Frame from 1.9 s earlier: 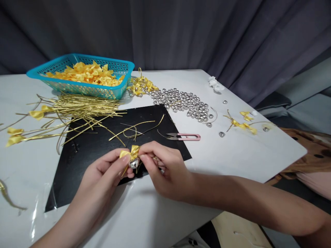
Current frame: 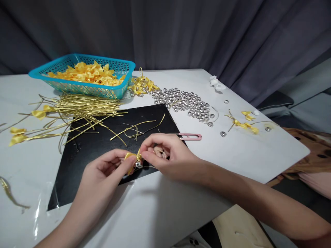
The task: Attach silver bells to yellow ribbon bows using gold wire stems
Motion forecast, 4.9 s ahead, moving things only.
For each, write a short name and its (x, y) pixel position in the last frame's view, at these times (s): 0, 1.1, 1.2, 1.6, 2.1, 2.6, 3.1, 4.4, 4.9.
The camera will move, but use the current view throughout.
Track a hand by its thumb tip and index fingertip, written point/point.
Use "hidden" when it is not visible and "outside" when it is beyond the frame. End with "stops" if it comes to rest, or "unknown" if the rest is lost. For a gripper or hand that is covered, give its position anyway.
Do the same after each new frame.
yellow ribbon bow with silver bell: (136, 161) (139, 161) (139, 161) (138, 160) (139, 160) (139, 161) (139, 162) (140, 167) (142, 163)
gold wire stem: (147, 167) (163, 151) (163, 152) (165, 150) (165, 151) (164, 151) (165, 147) hidden (161, 145)
left hand: (137, 156)/(134, 162) (138, 159)/(135, 162) (138, 160)/(134, 162) (140, 158)/(134, 157) (140, 159)/(133, 158) (139, 160)/(134, 160) (140, 160)/(134, 160) (146, 168)/(143, 175) (141, 159)/(139, 170)
right hand: (142, 155)/(142, 158) (144, 159)/(145, 161) (145, 159)/(145, 161) (146, 157)/(148, 161) (148, 159)/(149, 160) (147, 161)/(150, 162) (143, 155)/(148, 159) (148, 162)/(150, 171) (180, 111)/(162, 99)

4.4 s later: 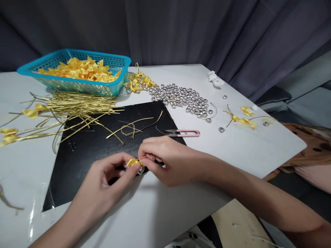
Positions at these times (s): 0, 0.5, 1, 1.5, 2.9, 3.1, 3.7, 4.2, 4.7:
yellow ribbon bow with silver bell: (137, 165) (139, 161) (118, 146) (111, 142) (106, 140) (105, 140) (103, 137) (108, 143) (113, 147)
gold wire stem: hidden (156, 141) (162, 147) (148, 159) (113, 166) (148, 140) (107, 167) (154, 147) (127, 171)
left hand: (143, 166)/(140, 173) (138, 157)/(136, 167) (117, 144)/(117, 154) (110, 141)/(108, 151) (105, 138)/(105, 153) (103, 137)/(102, 153) (104, 137)/(103, 149) (108, 140)/(97, 158) (109, 144)/(107, 160)
right hand: (145, 160)/(147, 168) (176, 106)/(157, 93) (229, 96)/(229, 91) (182, 164)/(180, 174) (153, 142)/(163, 153) (208, 81)/(207, 83) (153, 179)/(162, 185) (186, 128)/(189, 133) (140, 195)/(143, 201)

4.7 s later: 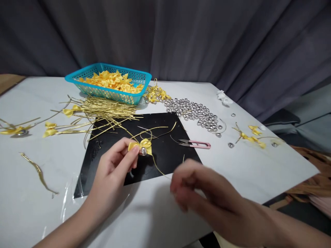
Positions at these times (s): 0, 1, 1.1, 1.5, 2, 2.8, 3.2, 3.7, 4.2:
yellow ribbon bow with silver bell: (143, 148) (148, 153) (148, 154) (147, 152) (129, 138) (138, 144) (143, 148) (145, 148) (129, 138)
gold wire stem: (159, 169) (158, 156) (158, 157) (161, 165) (153, 146) (161, 171) (157, 163) (158, 162) (144, 154)
left hand: (140, 145)/(138, 159) (142, 151)/(141, 165) (143, 152)/(142, 166) (143, 149)/(140, 164) (130, 139)/(121, 152) (138, 143)/(131, 160) (142, 145)/(134, 164) (141, 146)/(139, 161) (130, 140)/(119, 153)
right hand: (173, 189)/(173, 196) (163, 156)/(158, 160) (163, 156)/(157, 160) (168, 162)/(163, 167) (166, 152)/(171, 156) (170, 128)/(173, 134) (155, 150)/(155, 152) (159, 151)/(158, 155) (151, 167)/(154, 170)

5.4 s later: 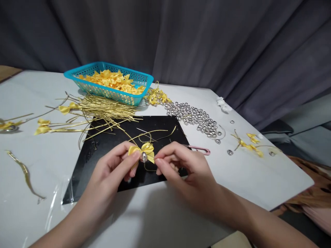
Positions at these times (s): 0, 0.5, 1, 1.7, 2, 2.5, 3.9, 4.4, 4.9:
yellow ribbon bow with silver bell: (144, 153) (147, 157) (148, 158) (148, 158) (148, 159) (149, 165) (147, 172) (145, 173) (144, 174)
gold wire stem: (149, 169) (152, 170) (153, 170) (153, 170) (154, 170) hidden hidden hidden (147, 160)
left hand: (140, 150)/(132, 170) (146, 153)/(139, 171) (146, 153)/(137, 173) (147, 152)/(140, 171) (147, 154)/(139, 172) (148, 157)/(136, 180) (146, 168)/(136, 184) (147, 166)/(130, 185) (148, 169)/(129, 183)
right hand: (158, 160)/(156, 164) (159, 162)/(158, 168) (161, 163)/(161, 170) (161, 164)/(161, 170) (161, 164)/(161, 170) (160, 166)/(159, 174) (157, 171)/(150, 179) stops

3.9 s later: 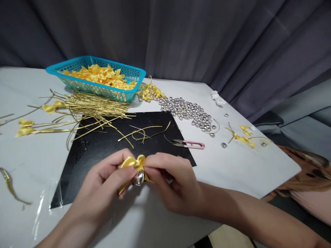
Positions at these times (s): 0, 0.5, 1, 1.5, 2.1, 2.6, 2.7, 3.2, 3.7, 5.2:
gold wire stem: hidden hidden (137, 158) (137, 158) (137, 160) (138, 161) (138, 161) hidden hidden (145, 158)
left hand: (137, 166)/(126, 182) (137, 164)/(119, 184) (138, 167)/(119, 183) (139, 166)/(119, 184) (138, 168)/(120, 186) (140, 173)/(126, 188) (140, 172)/(127, 189) (141, 170)/(122, 185) (139, 167)/(110, 195) (129, 165)/(136, 162)
right hand: (148, 168)/(140, 176) (150, 169)/(142, 176) (151, 169)/(140, 176) (150, 170)/(140, 177) (150, 169)/(138, 175) (160, 166)/(142, 172) (157, 169)/(139, 172) (150, 172)/(132, 170) (149, 169)/(143, 167) (159, 170)/(148, 173)

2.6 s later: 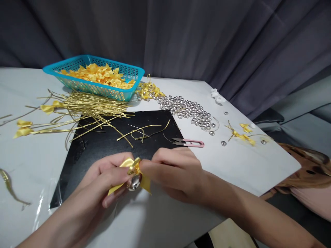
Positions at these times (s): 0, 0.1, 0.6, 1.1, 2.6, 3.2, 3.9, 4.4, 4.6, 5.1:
yellow ribbon bow with silver bell: (134, 174) (135, 174) (134, 174) (137, 173) (132, 172) (138, 168) (134, 171) (132, 171) (131, 172) (130, 175)
gold wire stem: (136, 161) (136, 160) hidden hidden (143, 157) stops
left hand: (138, 172)/(125, 187) (139, 172)/(125, 188) (139, 169)/(120, 184) (138, 166)/(108, 195) (128, 165)/(135, 161) (135, 161)/(126, 183) (131, 163)/(128, 174) (124, 167)/(135, 162) (127, 166)/(137, 160) (125, 169)/(131, 160)
right hand: (159, 165)/(140, 171) (156, 168)/(138, 171) (148, 170)/(131, 169) (147, 168)/(141, 166) (157, 169)/(147, 172) (150, 159)/(147, 166) (163, 167)/(149, 169) (161, 166)/(147, 168) (160, 166)/(147, 169) (161, 169)/(147, 170)

